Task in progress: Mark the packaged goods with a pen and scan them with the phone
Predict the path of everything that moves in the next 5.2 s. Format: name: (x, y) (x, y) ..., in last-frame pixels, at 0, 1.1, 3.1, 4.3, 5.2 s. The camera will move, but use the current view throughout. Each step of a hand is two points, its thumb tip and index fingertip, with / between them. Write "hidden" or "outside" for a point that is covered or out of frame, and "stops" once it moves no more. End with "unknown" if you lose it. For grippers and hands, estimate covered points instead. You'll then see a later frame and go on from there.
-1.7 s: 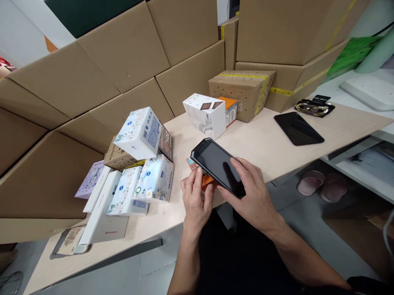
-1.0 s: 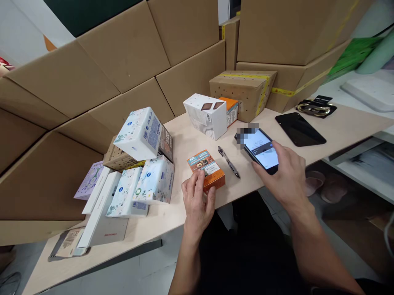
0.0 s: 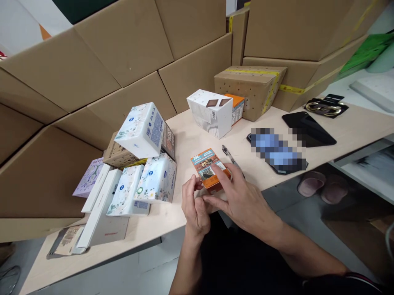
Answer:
orange printed box: (211, 170) (234, 87) (240, 87) stops
pen: (229, 156) (229, 156) (229, 156) (229, 156) (253, 142)
floral tissue pack: (140, 130) (140, 130) (209, 175) (213, 181) (211, 180)
right hand: (205, 196)/(212, 167) (234, 84)/(247, 74) (229, 185)/(229, 173) (238, 158)/(236, 152) (230, 153)/(227, 156)

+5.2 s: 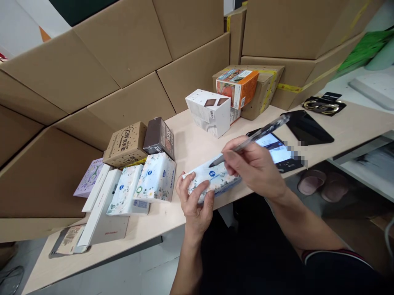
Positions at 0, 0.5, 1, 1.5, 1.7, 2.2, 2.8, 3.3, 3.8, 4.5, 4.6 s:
black rugged phone: (275, 150) (275, 150) (275, 150) (275, 150) (275, 150) (275, 150) (269, 148) (269, 149) (248, 162) (213, 174) (213, 173)
pen: (249, 141) (228, 152) (223, 155) (223, 156) (224, 156) (244, 161) (230, 152) stops
floral tissue pack: (209, 179) (205, 181) (205, 181) (204, 181) (205, 181) (210, 174) (209, 171) (210, 172) (207, 172) (196, 184) (196, 183)
left hand: (209, 190)/(209, 183) (209, 190)/(208, 182) (209, 190)/(207, 182) (209, 189)/(207, 182) (209, 190)/(207, 183) (208, 187)/(201, 179) (206, 186)/(195, 175) (207, 187)/(198, 177) (205, 188)/(201, 177) (204, 186)/(186, 170) (204, 186)/(185, 170)
right hand: (226, 152)/(224, 155) (207, 163)/(211, 173) (205, 165)/(207, 173) (205, 165)/(206, 171) (205, 165)/(207, 172) (246, 157)/(232, 149) (252, 158)/(251, 141) (264, 160)/(279, 140) (247, 184)/(266, 154) (218, 194)/(225, 170) (218, 193)/(225, 169)

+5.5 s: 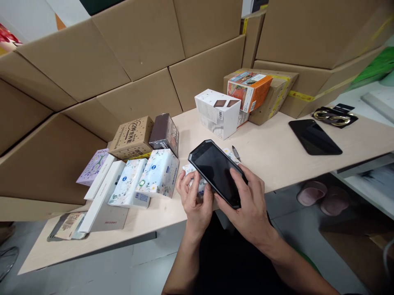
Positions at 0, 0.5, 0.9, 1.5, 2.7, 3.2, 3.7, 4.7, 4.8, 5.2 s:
black rugged phone: (218, 172) (219, 172) (219, 175) (239, 167) (285, 153) stops
floral tissue pack: (197, 179) (198, 179) (197, 181) (206, 174) (210, 172) (224, 80) (227, 83) stops
floral tissue pack: (160, 172) (160, 172) (160, 172) (160, 172) (160, 172) (160, 172) (160, 173) (202, 162) stops
left hand: (205, 185)/(200, 172) (205, 185)/(197, 171) (205, 186)/(189, 172) (206, 186)/(188, 171) (199, 188)/(181, 169) (201, 187)/(184, 172) (169, 182)/(151, 177) (193, 184)/(180, 169) (187, 185)/(183, 173) (186, 180)/(172, 169)
right hand: (217, 191)/(231, 170) (217, 192)/(232, 170) (218, 191)/(231, 168) (234, 184)/(255, 160) (226, 175)/(211, 149) (252, 77)/(249, 69) (222, 134)/(220, 119) (217, 150)/(211, 147) (217, 152)/(211, 147) (215, 148)/(212, 146)

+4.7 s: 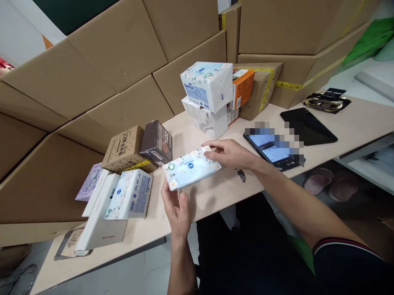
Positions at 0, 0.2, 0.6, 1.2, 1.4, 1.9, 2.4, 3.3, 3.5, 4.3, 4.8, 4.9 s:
black rugged phone: (273, 148) (273, 148) (273, 148) (273, 148) (273, 148) (273, 148) (273, 148) (273, 148) (273, 148) (273, 148) (273, 148) (264, 149)
pen: (241, 174) (241, 174) (241, 174) (241, 174) (241, 174) (246, 137) (214, 138) (206, 143) (205, 142) (232, 152) (223, 175) (223, 175)
floral tissue pack: (192, 168) (189, 166) (191, 167) (190, 167) (190, 166) (195, 169) (195, 170) (192, 169) (192, 169) (197, 168) (176, 177) (176, 177)
left hand: (183, 192)/(171, 177) (177, 194)/(173, 181) (179, 189)/(165, 177) (182, 192)/(163, 177) (185, 190)/(169, 175) (186, 191)/(181, 181) (201, 185)/(195, 170) (203, 182)/(197, 171) (203, 182)/(197, 171) (204, 184)/(197, 173) (209, 207)/(214, 201) (211, 207)/(217, 200)
right hand: (205, 155)/(200, 152) (204, 158)/(199, 152) (203, 152)/(203, 149) (207, 143)/(208, 150) (217, 149)/(221, 146) (239, 129)/(232, 127) (198, 143)/(196, 149) (196, 152)/(200, 159) (196, 151)/(200, 159) (228, 155)/(230, 150) (239, 157)/(250, 147) (252, 157)/(269, 139)

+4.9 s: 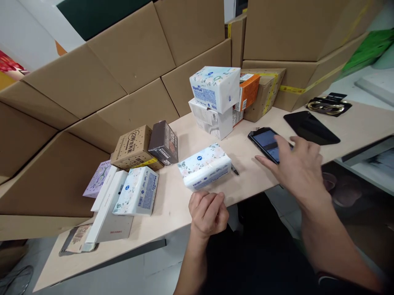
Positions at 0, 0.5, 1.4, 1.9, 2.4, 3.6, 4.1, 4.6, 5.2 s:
black rugged phone: (271, 146) (270, 148) (219, 176) (219, 179) (222, 177) (223, 172) (222, 174) (236, 162) (272, 148)
left hand: (218, 202)/(225, 194) (225, 199)/(231, 193) (218, 204)/(192, 183) (217, 204)/(190, 181) (219, 204)/(197, 178) (219, 204)/(202, 176) (219, 204)/(200, 177) (196, 210)/(183, 201) (193, 187)/(188, 175)
right hand: (257, 155)/(274, 138) (264, 156)/(278, 140) (223, 196)/(234, 173) (223, 196)/(233, 174) (223, 192)/(235, 170) (223, 189)/(237, 168) (222, 189)/(235, 169) (232, 180)/(251, 158) (265, 159)/(281, 140)

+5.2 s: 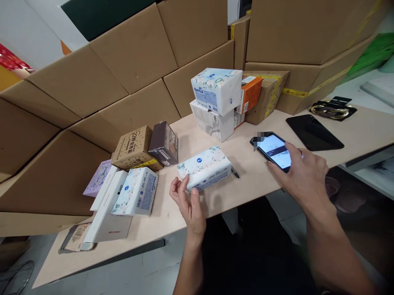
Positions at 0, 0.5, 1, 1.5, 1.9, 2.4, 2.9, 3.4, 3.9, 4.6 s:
floral tissue pack: (205, 168) (205, 169) (195, 132) stops
dark brown snack box: (163, 143) (163, 143) (163, 143) (161, 136) (164, 141) (198, 171) (201, 178) (200, 174) (203, 171) (204, 171)
left hand: (192, 189)/(187, 177) (195, 189)/(186, 176) (190, 193)/(175, 181) (186, 194)/(174, 182) (183, 195)/(171, 184) (176, 192)/(171, 178) (178, 190)/(168, 177) (171, 193)/(166, 182) (174, 209)/(164, 187) (173, 202)/(168, 182)
right hand: (267, 162)/(283, 144) (224, 178)/(211, 151) (203, 143)/(202, 131) (149, 161)/(150, 147) (171, 155)/(163, 146) (222, 168)/(207, 145) (217, 157)/(212, 149) (224, 186)/(212, 156) (224, 164)/(219, 144) (220, 160)/(217, 144)

